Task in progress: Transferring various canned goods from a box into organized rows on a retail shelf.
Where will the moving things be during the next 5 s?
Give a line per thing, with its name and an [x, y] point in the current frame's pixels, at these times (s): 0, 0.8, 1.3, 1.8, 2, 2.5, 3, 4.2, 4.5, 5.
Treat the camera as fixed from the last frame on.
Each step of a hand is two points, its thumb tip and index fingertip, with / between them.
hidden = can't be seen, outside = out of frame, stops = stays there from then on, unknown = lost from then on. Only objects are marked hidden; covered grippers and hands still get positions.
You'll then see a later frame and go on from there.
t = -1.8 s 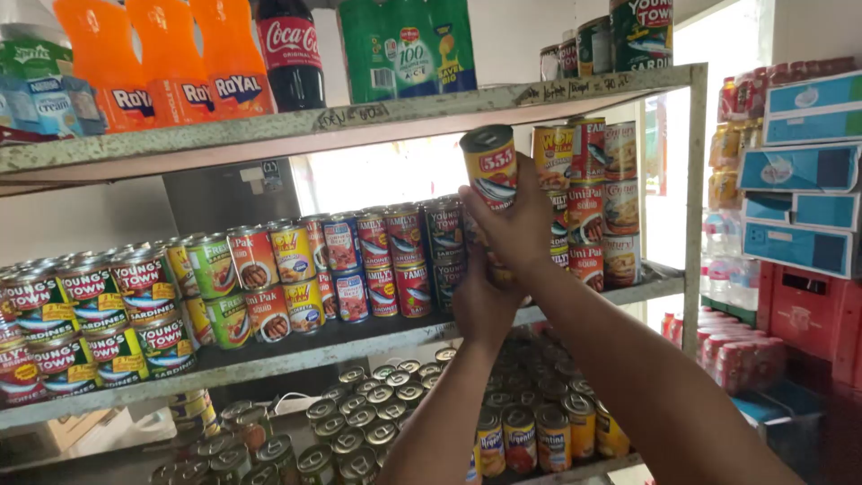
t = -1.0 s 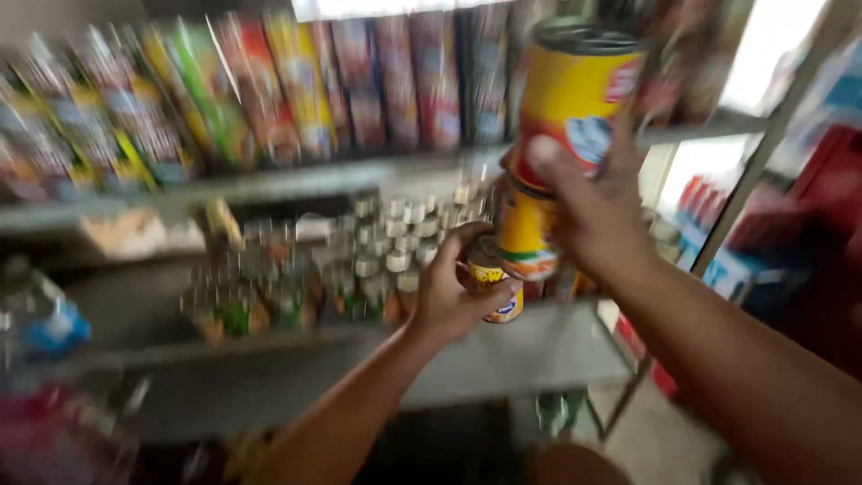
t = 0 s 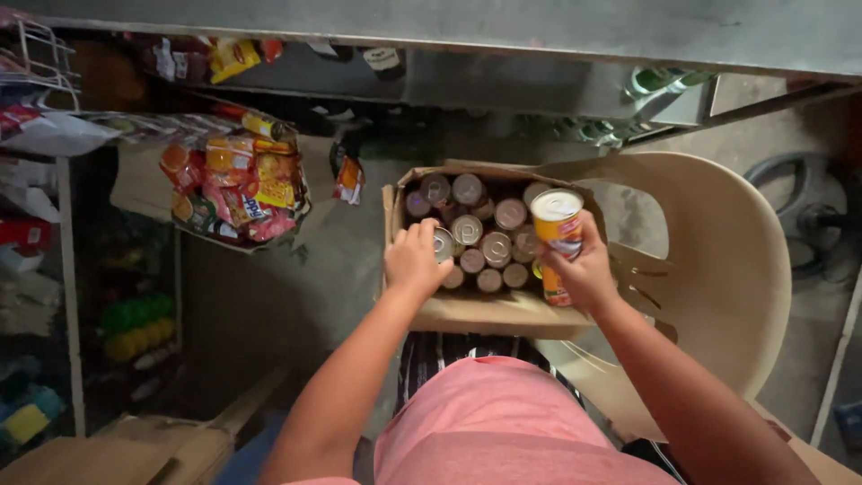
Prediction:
yellow and red 555 sardines can: [558, 224] [492, 277] hidden hidden hidden hidden hidden hidden hidden hidden
yellow-orange food can: [558, 280] [514, 281] [489, 281] hidden hidden hidden hidden hidden hidden hidden
left hand: [448, 262]/[434, 223] [487, 302]/[501, 251] [458, 265]/[463, 243] [469, 223]/[472, 210] [466, 223]/[474, 204] [456, 247]/[474, 211] [520, 223]/[544, 170] unknown
right hand: [538, 246]/[555, 217] [492, 305]/[488, 255] [487, 303]/[469, 258] [479, 258]/[481, 237] [483, 251]/[478, 235] [475, 258]/[484, 236] [516, 222]/[508, 210] unknown

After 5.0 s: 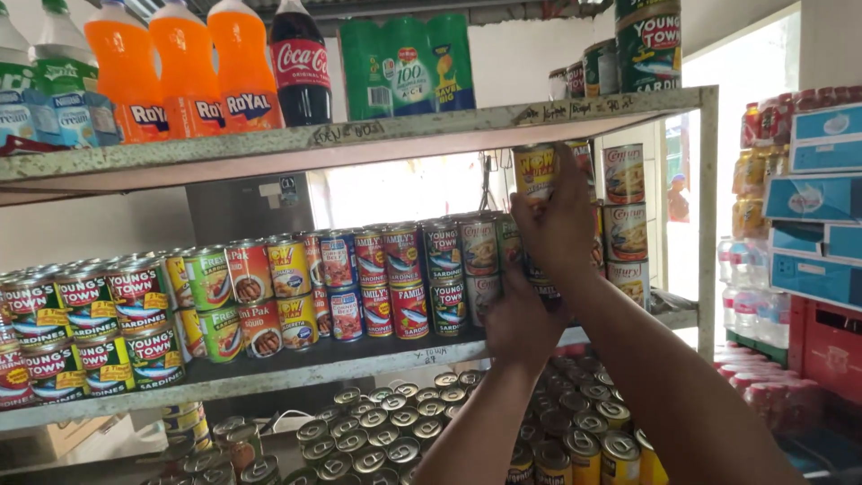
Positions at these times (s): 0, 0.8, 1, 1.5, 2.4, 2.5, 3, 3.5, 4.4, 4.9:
yellow Wow Ulam can: [539, 176] [515, 190] [524, 188] [594, 288] outside outside outside outside outside outside
black Family's sardines can: [539, 242] [526, 260] [528, 255] [565, 369] outside outside outside outside hidden hidden
black Family's sardines can: [545, 291] [535, 300] [532, 300] [534, 452] outside outside hidden hidden hidden hidden
left hand: [577, 303]/[500, 255] [564, 289]/[506, 267] [565, 300]/[514, 264] [553, 442]/[517, 385] outside outside outside outside outside outside
right hand: [514, 199]/[564, 146] [493, 218]/[530, 186] [500, 217]/[534, 190] [586, 312]/[591, 290] outside outside outside outside outside outside

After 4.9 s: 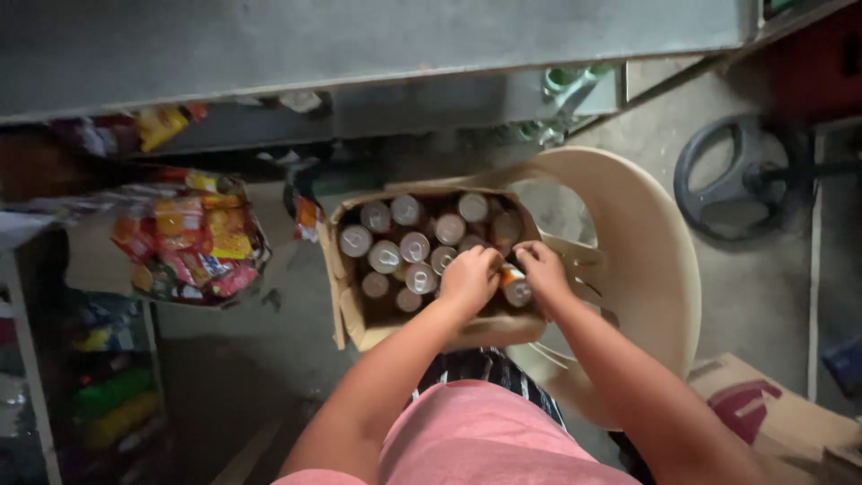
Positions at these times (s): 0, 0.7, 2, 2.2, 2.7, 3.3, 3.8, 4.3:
red Family's sardines can: hidden hidden hidden hidden hidden hidden [562, 197] [531, 226]
red Uni-Pak squid can: hidden hidden hidden hidden hidden outside [549, 282] [529, 298]
red Uni-Pak squid can: hidden hidden hidden hidden hidden [601, 93] [452, 300] [482, 285]
left hand: [498, 273]/[499, 260] [516, 206]/[502, 117] unknown
right hand: [519, 249]/[515, 248] [494, 152]/[478, 146] unknown

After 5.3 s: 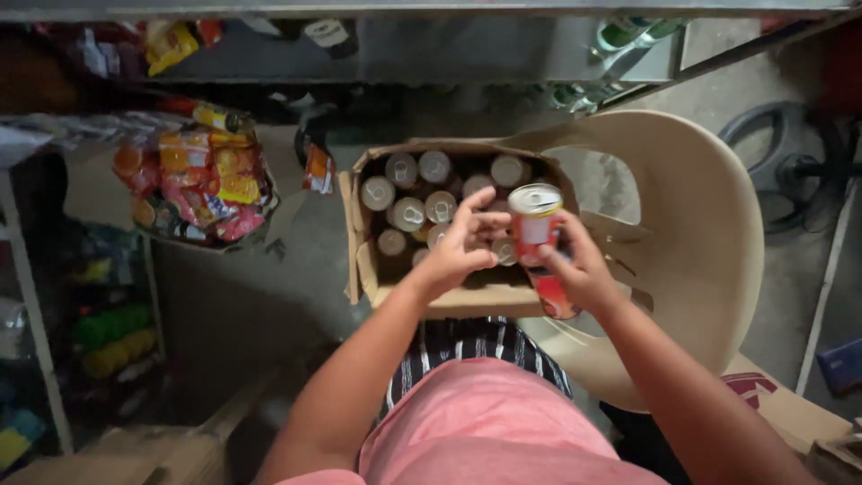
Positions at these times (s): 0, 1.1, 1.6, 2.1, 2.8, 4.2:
red Family's sardines can: [536, 224] [402, 230] hidden hidden hidden hidden
red Uni-Pak squid can: [555, 292] [427, 237] hidden hidden hidden hidden
left hand: [492, 257]/[492, 195] [396, 233]/[397, 208] [410, 258]/[407, 217] [541, 206]/[551, 101] unknown
right hand: [543, 248]/[545, 212] [417, 252]/[407, 234] [417, 249]/[419, 227] [526, 189]/[504, 150] unknown

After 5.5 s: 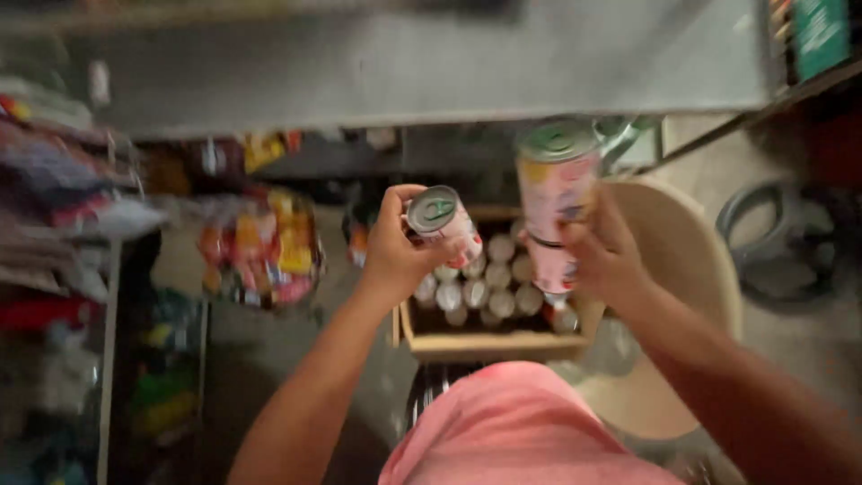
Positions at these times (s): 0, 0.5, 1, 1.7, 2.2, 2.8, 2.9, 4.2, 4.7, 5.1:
white Century Tuna can: [558, 182] [455, 275] [447, 295] [418, 295] hidden hidden hidden hidden hidden hidden
white Century Tuna can: [554, 264] [494, 311] [487, 308] [477, 304] [466, 329] stops
white Century Tuna can: [443, 225] [419, 298] hidden hidden hidden hidden hidden hidden hidden hidden
green Fresca sardines can: outside outside outside outside outside outside outside hidden outside [613, 24]
left hand: [459, 241]/[429, 198] [429, 317]/[415, 280] [449, 319]/[441, 267] [457, 318]/[447, 295] [464, 297]/[470, 262] [603, 178]/[630, 86] [737, 65]/outside unknown
right hand: [574, 232]/[553, 191] [469, 298]/[467, 269] [454, 321]/[454, 286] [464, 318]/[470, 287] [467, 293]/[467, 281] [617, 153]/[616, 130] [780, 16]/outside unknown

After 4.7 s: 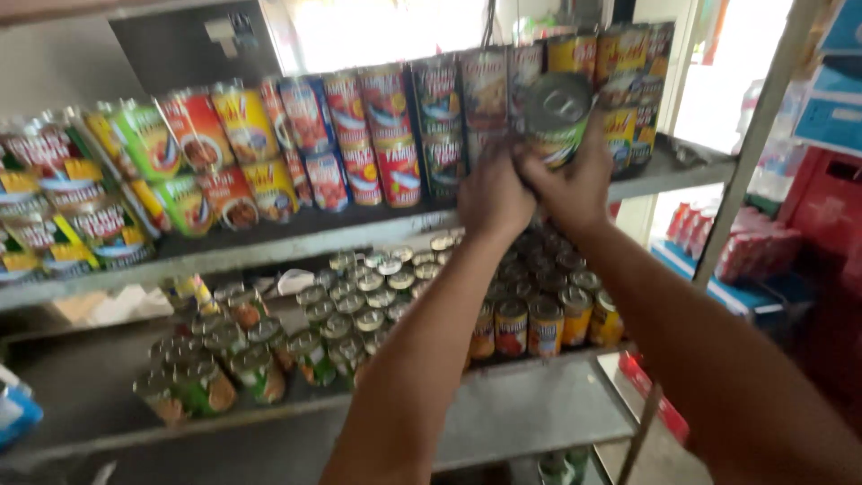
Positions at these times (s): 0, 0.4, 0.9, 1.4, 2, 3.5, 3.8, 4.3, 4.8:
green Fresca sardines can: [555, 119] [514, 264] [463, 443] outside outside outside outside hidden hidden
green Fresca sardines can: [482, 259] [443, 350] [391, 471] outside outside outside outside hidden hidden
right hand: [524, 150]/[571, 108] [544, 247]/[571, 209] [462, 475]/[469, 417] outside outside outside outside [482, 263]/[477, 228] [479, 150]/[510, 90]

